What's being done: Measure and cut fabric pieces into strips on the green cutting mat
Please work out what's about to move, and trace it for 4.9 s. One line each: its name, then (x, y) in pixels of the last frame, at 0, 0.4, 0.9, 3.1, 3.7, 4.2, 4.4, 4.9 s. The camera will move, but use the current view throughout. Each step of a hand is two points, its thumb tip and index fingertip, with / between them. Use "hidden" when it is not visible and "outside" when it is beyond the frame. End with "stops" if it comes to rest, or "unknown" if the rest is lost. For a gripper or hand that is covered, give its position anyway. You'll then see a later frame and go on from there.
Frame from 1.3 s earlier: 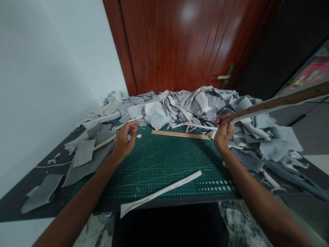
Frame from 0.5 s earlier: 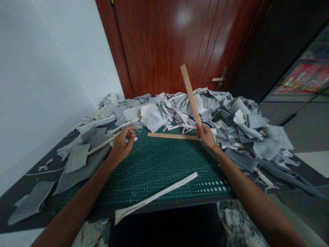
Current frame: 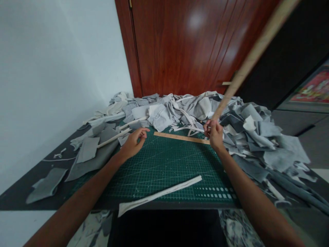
wooden ruler: (242, 74) (192, 110) (195, 108) (193, 117) (196, 102) (187, 110) (185, 109) (177, 124)
long white fabric strip: (161, 193) (161, 193) (161, 193) (161, 193) (164, 192) (148, 142) (146, 136) (167, 99)
left hand: (145, 136)/(149, 133) (148, 137)/(151, 136) (151, 142)/(155, 144) (154, 147)/(154, 151) (166, 202)/(170, 187) (149, 140)/(149, 140) (148, 134)/(147, 134) (164, 95)/(159, 95)
right hand: (210, 119)/(205, 124) (197, 121)/(195, 128) (198, 122)/(197, 128) (195, 124)/(197, 131) (200, 125)/(196, 124) (197, 126)/(193, 129) (197, 125)/(193, 129) (201, 128)/(198, 131)

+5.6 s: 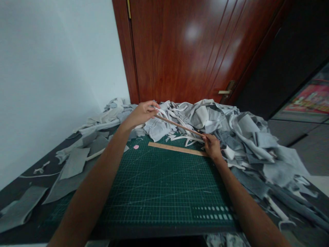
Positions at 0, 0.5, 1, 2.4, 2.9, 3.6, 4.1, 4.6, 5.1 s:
wooden ruler: (179, 126) (186, 123) (183, 118) (188, 127) (188, 112) (185, 119) (184, 117) (180, 116) (206, 100)
wooden ruler: (178, 149) (178, 149) (178, 149) (178, 149) (178, 149) (178, 149) (176, 150) (174, 152) (172, 156)
long white fabric strip: (163, 113) (171, 110) (177, 115) (177, 127) stops
left hand: (159, 112)/(160, 110) (164, 110)/(166, 110) (161, 111)/(167, 108) (153, 125)/(157, 124) (158, 149)/(158, 140) (158, 151)/(160, 146) (158, 151)/(160, 146) (158, 152)/(161, 150) (157, 133)/(159, 133)
right hand: (203, 136)/(200, 136) (203, 136)/(200, 136) (204, 136)/(200, 136) (198, 137)/(196, 144) (197, 138)/(194, 141) (198, 137)/(194, 141) (198, 138)/(193, 141) (197, 139)/(197, 144) (212, 133)/(208, 139)

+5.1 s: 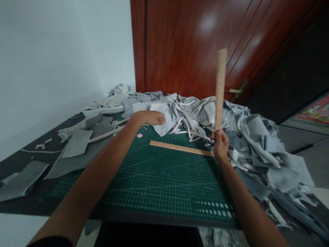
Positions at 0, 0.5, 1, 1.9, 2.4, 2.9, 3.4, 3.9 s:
wooden ruler: (220, 95) (220, 126) (202, 129) (178, 123) (175, 140) (178, 145) (182, 147) (183, 146)
left hand: (162, 124)/(164, 124) (165, 125)/(167, 125) (168, 129)/(171, 130) (162, 106)/(166, 100) (169, 137)/(172, 136) (169, 148)/(173, 146) (175, 151)/(178, 148) (175, 148)/(178, 146)
right hand: (221, 130)/(214, 136) (212, 132)/(209, 127) (195, 138)/(190, 142) (196, 140)/(198, 146) (190, 152)/(190, 148) (193, 152)/(193, 148) (196, 153)/(196, 149) (197, 152)/(196, 148)

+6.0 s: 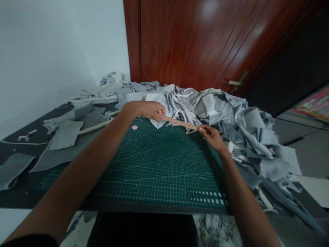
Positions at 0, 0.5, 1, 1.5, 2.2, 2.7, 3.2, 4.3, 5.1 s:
wooden ruler: (177, 122) (177, 121) (176, 121) (176, 120) (178, 123) (177, 124) (179, 123) (181, 123) (183, 113)
wooden ruler: (177, 123) (177, 122) (176, 122) (176, 121) (178, 124) (177, 125) (179, 124) (181, 124) (183, 115)
left hand: (156, 121)/(162, 120) (156, 120)/(163, 120) (155, 120)/(161, 122) (155, 119)/(161, 122) (160, 122)/(165, 123) (159, 123)/(164, 124) (160, 122)/(164, 124) (166, 124)/(170, 126) (164, 96)/(162, 102)

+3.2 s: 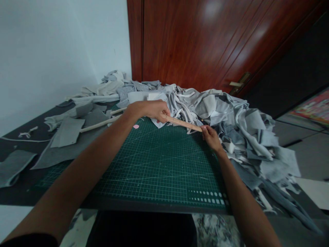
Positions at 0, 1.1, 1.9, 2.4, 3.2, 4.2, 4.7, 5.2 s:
wooden ruler: (181, 123) (183, 123) (185, 113) (185, 112) (179, 110) stops
wooden ruler: (181, 123) (183, 124) (185, 115) (185, 114) (179, 112) stops
left hand: (162, 122)/(166, 123) (168, 123)/(172, 125) (167, 96)/(164, 101) (170, 94)/(167, 99) (165, 82)/(160, 94) (171, 97)/(164, 104) (172, 106)/(169, 105) (173, 106)/(168, 105)

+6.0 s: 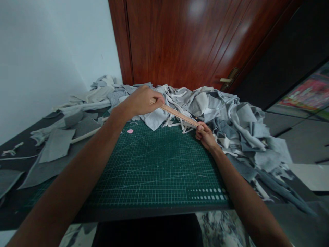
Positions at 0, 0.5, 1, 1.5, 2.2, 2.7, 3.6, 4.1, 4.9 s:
wooden ruler: (175, 114) (175, 114) (174, 110) (174, 109) (174, 112) (173, 112) (171, 118) (167, 134) (166, 147)
left hand: (161, 102)/(163, 106) (160, 100)/(162, 104) (159, 80)/(161, 86) (157, 77)/(161, 84) (157, 82)/(160, 92) (155, 85)/(157, 94) (154, 88)/(157, 97) stops

